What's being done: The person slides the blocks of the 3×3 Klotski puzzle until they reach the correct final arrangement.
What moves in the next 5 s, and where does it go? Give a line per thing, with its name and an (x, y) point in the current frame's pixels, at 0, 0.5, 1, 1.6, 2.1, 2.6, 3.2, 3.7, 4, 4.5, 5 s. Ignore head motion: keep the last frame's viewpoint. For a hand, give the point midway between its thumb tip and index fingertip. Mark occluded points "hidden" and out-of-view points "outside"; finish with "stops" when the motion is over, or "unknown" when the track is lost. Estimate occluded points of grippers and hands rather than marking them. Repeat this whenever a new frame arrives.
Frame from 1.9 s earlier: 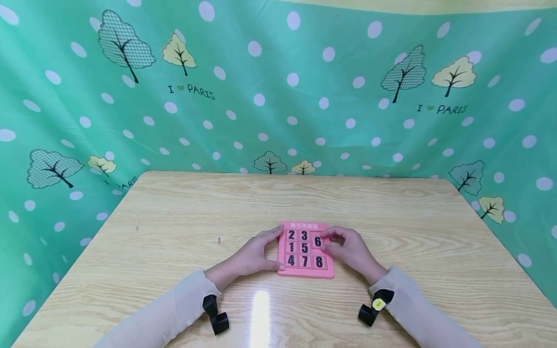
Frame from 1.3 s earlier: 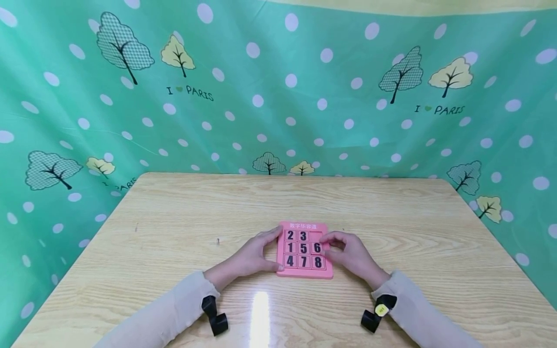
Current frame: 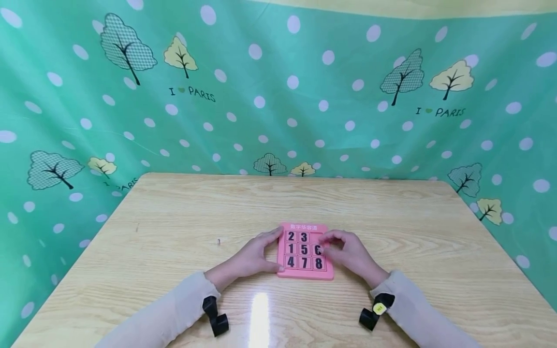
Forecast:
pink number 3 tile: (304, 237) (304, 237) (304, 237) (304, 236) (304, 236) (304, 236) (307, 236) (314, 236) stops
right hand: (317, 248) (309, 239) (301, 237) (296, 237) (295, 237) (295, 237) (298, 237) (305, 238) (309, 238) (309, 239) (301, 234)

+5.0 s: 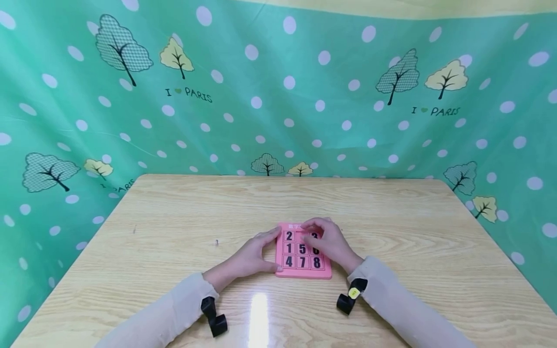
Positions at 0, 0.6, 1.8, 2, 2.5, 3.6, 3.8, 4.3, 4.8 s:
pink number 2 tile: (289, 236) (289, 236) (289, 236) (289, 236) (292, 235) (301, 236) stops
right hand: (299, 234) (286, 235) (280, 236) (280, 236) (283, 235) (293, 236) (294, 236) (294, 242) (292, 249)

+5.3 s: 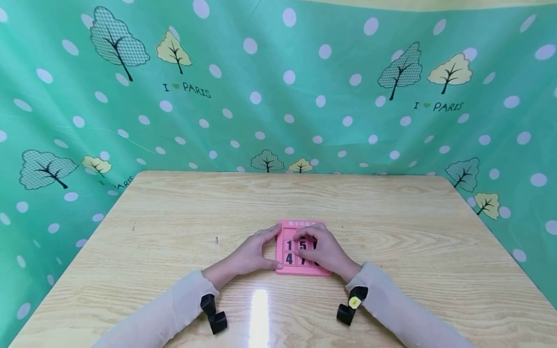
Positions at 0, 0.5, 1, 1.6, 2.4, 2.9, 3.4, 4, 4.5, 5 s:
pink number 1 tile: (290, 246) (290, 245) (290, 245) (290, 243) (289, 237) stops
right hand: (292, 248) (292, 248) (292, 247) (291, 245) (290, 238) (290, 234) (292, 233) (299, 245) (300, 256) (295, 259)

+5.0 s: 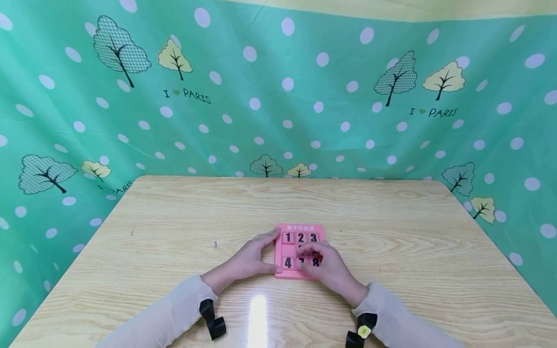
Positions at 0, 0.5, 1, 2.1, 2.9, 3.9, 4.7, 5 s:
pink number 4 tile: (288, 263) (288, 263) (288, 263) (288, 258) (288, 249) stops
right hand: (294, 262) (292, 266) (291, 266) (290, 261) (289, 252) (295, 253) (303, 263) (305, 264)

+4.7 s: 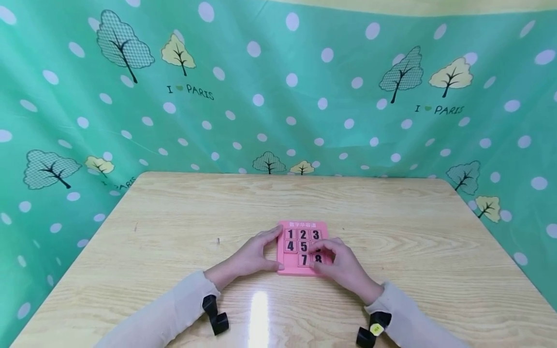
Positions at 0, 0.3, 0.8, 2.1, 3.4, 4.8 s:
pink number 7 tile: (304, 260) (304, 260) (304, 260) (302, 260) (291, 259) (290, 259)
right hand: (306, 261) (307, 262) (308, 262) (306, 264) (295, 263) (324, 263)

